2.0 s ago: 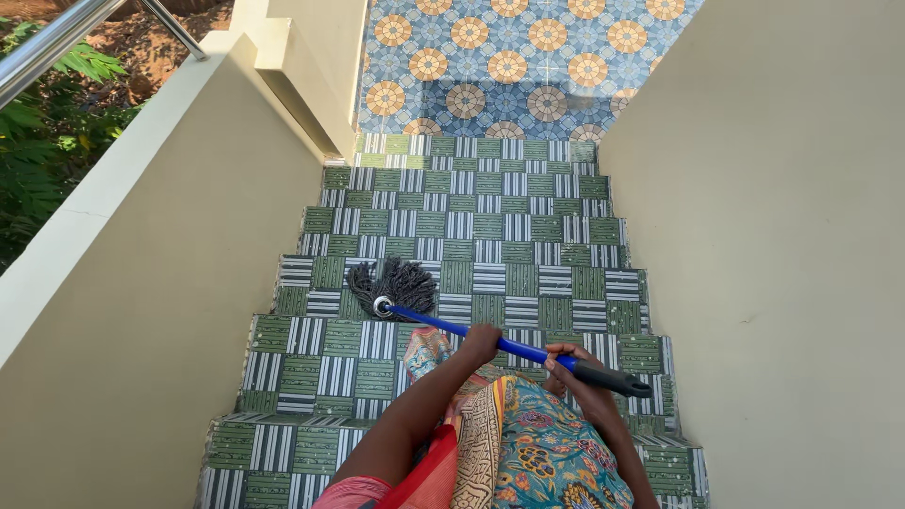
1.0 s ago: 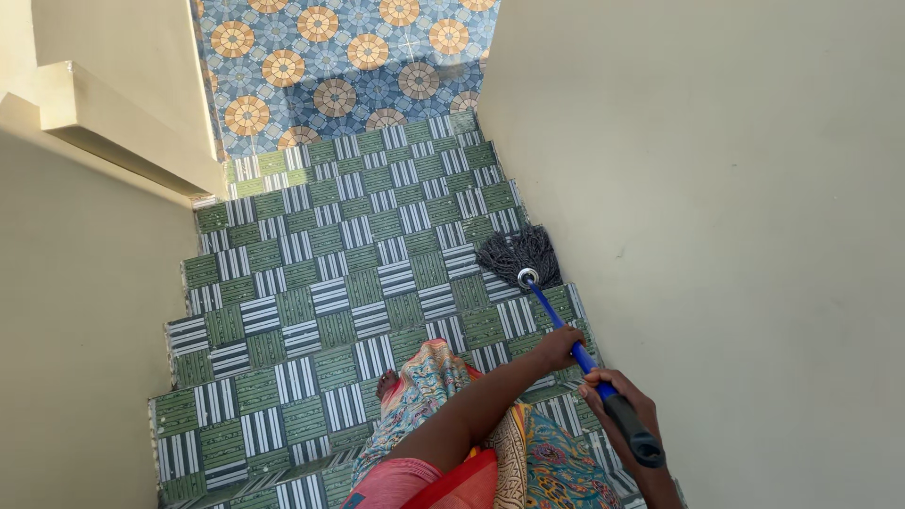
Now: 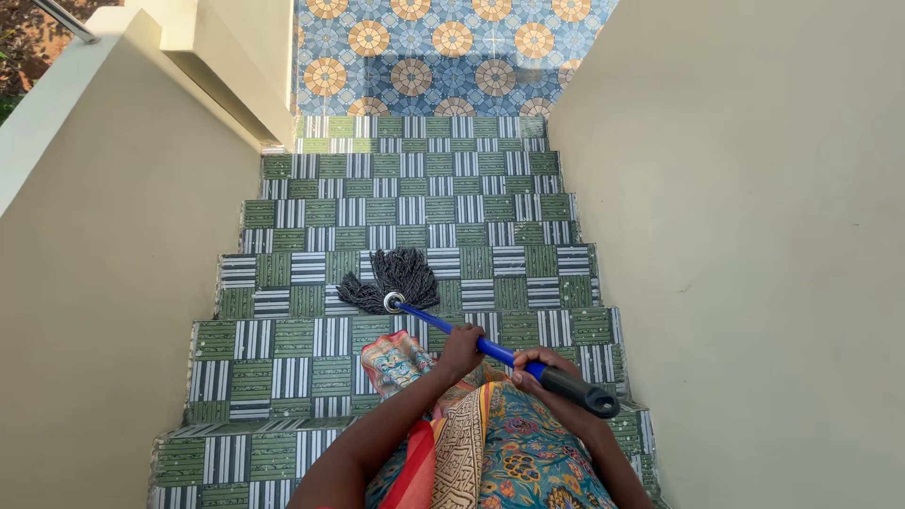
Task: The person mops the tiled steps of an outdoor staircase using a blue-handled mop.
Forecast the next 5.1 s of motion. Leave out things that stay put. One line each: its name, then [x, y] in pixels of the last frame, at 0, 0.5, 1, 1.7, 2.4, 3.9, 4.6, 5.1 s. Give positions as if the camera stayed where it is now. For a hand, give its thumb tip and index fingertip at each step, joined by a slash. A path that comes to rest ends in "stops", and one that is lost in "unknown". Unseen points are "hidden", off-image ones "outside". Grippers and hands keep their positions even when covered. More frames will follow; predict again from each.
blue-handled string mop: [438, 324] [548, 317] [597, 312] [423, 330] [438, 341] [378, 341] [458, 340] [602, 338]
left hand: [483, 351]/[484, 338] [591, 374]/[594, 360] [613, 372]/[622, 359] [480, 351]/[479, 340] [505, 364]/[497, 352] [445, 343]/[444, 333] [518, 374]/[513, 363] [632, 391]/[637, 378]
right hand: [516, 375]/[517, 367] [616, 420]/[622, 410] [624, 400]/[635, 392] [513, 371]/[514, 360] [537, 419]/[540, 407] [486, 380]/[484, 362] [550, 438]/[552, 420] [637, 439]/[648, 418]

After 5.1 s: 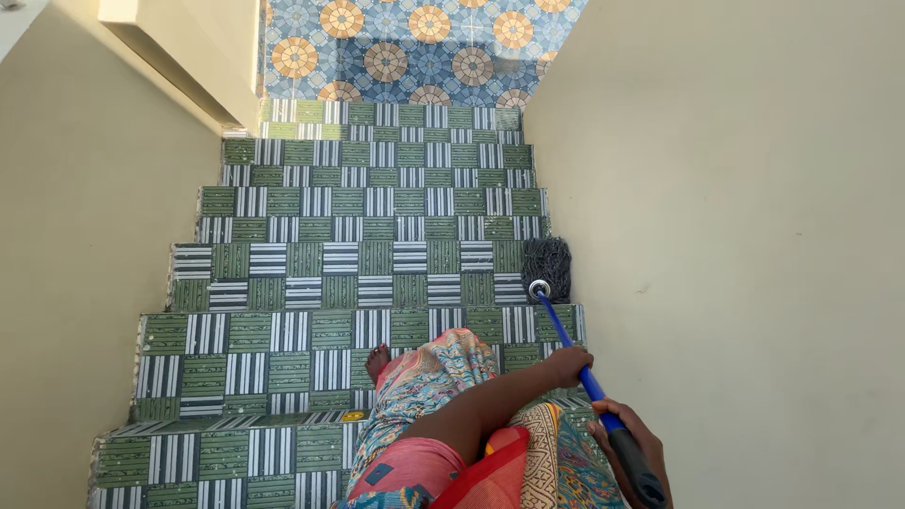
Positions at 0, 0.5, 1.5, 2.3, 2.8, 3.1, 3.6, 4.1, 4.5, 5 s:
blue-handled string mop: [560, 329] [448, 336] [412, 341] [510, 341] [384, 338] [341, 340] [434, 330] [565, 333] [544, 323] [402, 333]
left hand: [589, 380]/[593, 368] [505, 367]/[503, 358] [477, 375]/[473, 363] [559, 399]/[561, 382] [449, 357]/[446, 343] [406, 349]/[399, 331] [493, 357]/[485, 346] [589, 384]/[600, 363] [573, 371]/[577, 353] [455, 367]/[453, 350]
right hand: [589, 424]/[600, 404] [550, 405]/[549, 387] [508, 432]/[508, 411] [575, 443]/[580, 424] [467, 400]/[471, 375] [410, 394]/[408, 379] [532, 409]/[532, 397] [583, 426]/[592, 411] [590, 396]/[595, 386] [469, 406]/[470, 392]

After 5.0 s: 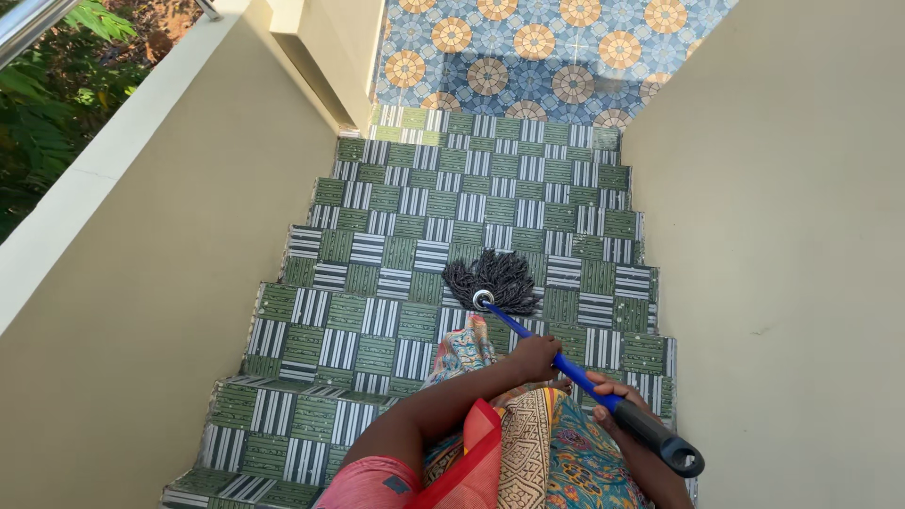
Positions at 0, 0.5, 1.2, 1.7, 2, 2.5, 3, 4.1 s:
blue-handled string mop: [518, 328] [500, 333] [622, 340] [547, 332] [479, 321] [528, 323] [671, 286] [610, 289]
left hand: [557, 371]/[557, 355] [558, 381]/[551, 363] [646, 408]/[654, 388] [571, 382]/[583, 364] [517, 359]/[520, 338] [556, 371]/[560, 351] [637, 335]/[650, 317] [588, 331]/[605, 322]
right hand: [594, 407]/[594, 395] [592, 430]/[594, 411] [651, 434]/[663, 425] [611, 424]/[615, 407] [568, 398]/[566, 380] [615, 417]/[616, 398] [636, 354]/[653, 334] [716, 348]/[711, 342]

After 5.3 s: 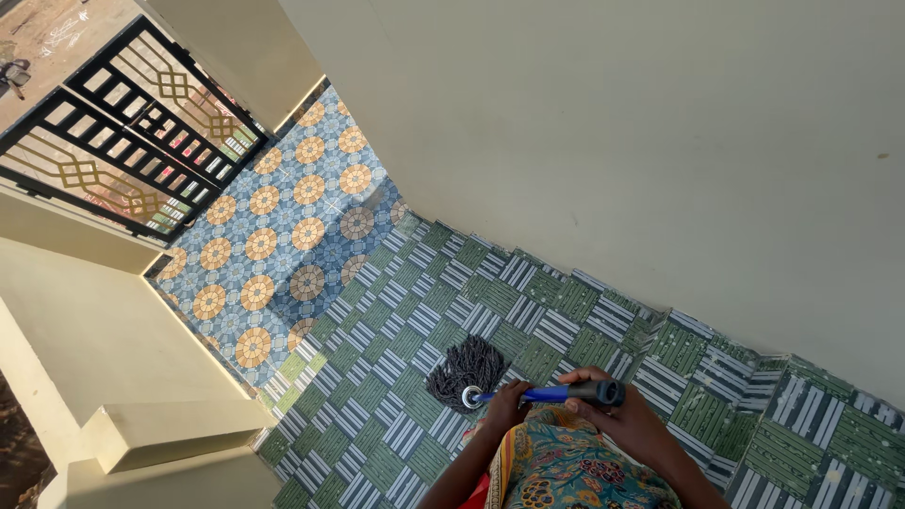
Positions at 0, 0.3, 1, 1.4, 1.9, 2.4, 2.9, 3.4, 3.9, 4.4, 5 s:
blue-handled string mop: [489, 396] [439, 492] [562, 385] [579, 372] [468, 493] outside outside outside outside outside outside
left hand: [537, 402]/[538, 385] [496, 467]/[494, 451] [600, 421]/[601, 392] [630, 406]/[627, 380] [547, 473]/[533, 452] [509, 505]/[487, 497] [573, 484]/[562, 457] [552, 494]/[537, 473] outside/[474, 502] outside outside
right hand: [566, 399]/[565, 387] [531, 465]/[525, 449] outside/[609, 492] [669, 483]/[675, 450] outside outside outside outside outside outside outside

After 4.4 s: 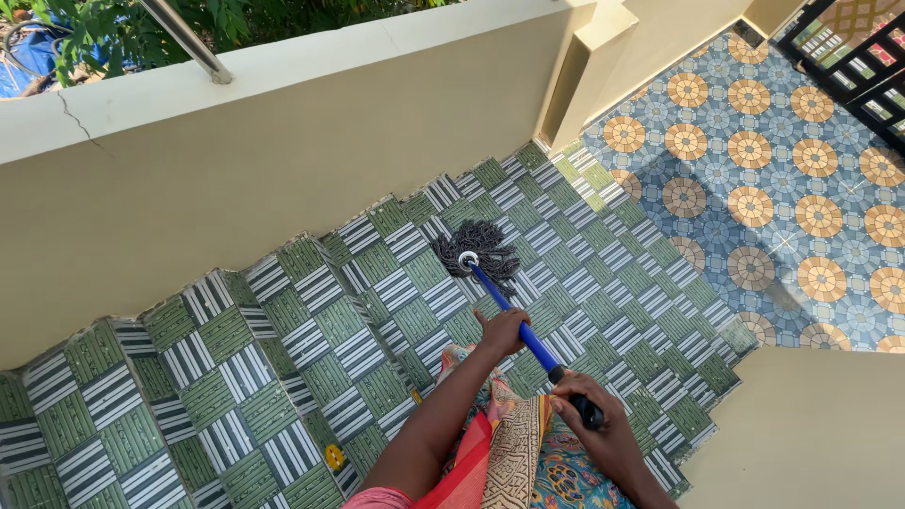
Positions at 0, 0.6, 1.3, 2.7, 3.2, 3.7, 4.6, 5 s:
blue-handled string mop: [498, 296] [479, 273] [556, 373] [546, 364] [580, 392] [575, 403] [514, 349] [575, 418]
left hand: [523, 340]/[527, 325] [520, 319]/[520, 308] [588, 417]/[587, 399] [579, 405]/[583, 381] [605, 448]/[616, 418] [602, 441]/[610, 423] [556, 399]/[549, 369] [594, 452]/[607, 432]
right hand: [555, 405]/[556, 395] [554, 388]/[554, 378] [622, 508]/[621, 489] [632, 501]/[623, 485] outside/[620, 496] outside [618, 495]/[603, 488] outside/[616, 502]

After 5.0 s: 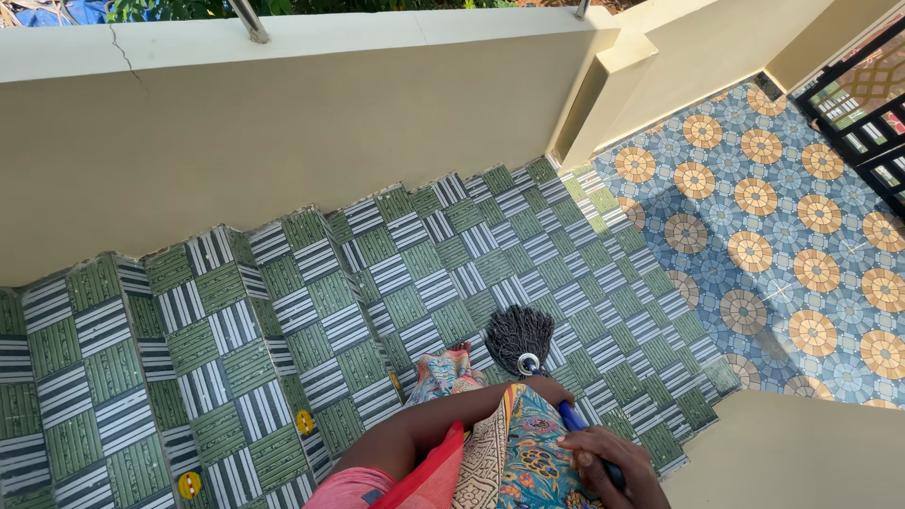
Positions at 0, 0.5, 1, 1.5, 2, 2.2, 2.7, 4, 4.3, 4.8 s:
blue-handled string mop: [544, 382] [547, 388] [513, 340] [501, 318] [529, 343] [546, 364] [549, 380] [474, 309] [473, 310] [479, 322]
left hand: [559, 425]/[574, 409] [554, 429]/[566, 411] [543, 391]/[547, 372] [531, 361]/[532, 341] [555, 397]/[562, 373] [563, 417]/[575, 396] [557, 415]/[569, 402] [496, 346]/[502, 328] [498, 349]/[501, 327] [504, 359]/[507, 335]
right hand: [584, 451]/[567, 441] [564, 440]/[552, 428] [576, 431]/[567, 421] [574, 411]/[563, 402] [611, 443]/[595, 436] [615, 456]/[599, 446] [577, 435]/[566, 424] [512, 403]/[503, 397] [512, 409]/[502, 405] [524, 422]/[511, 421]

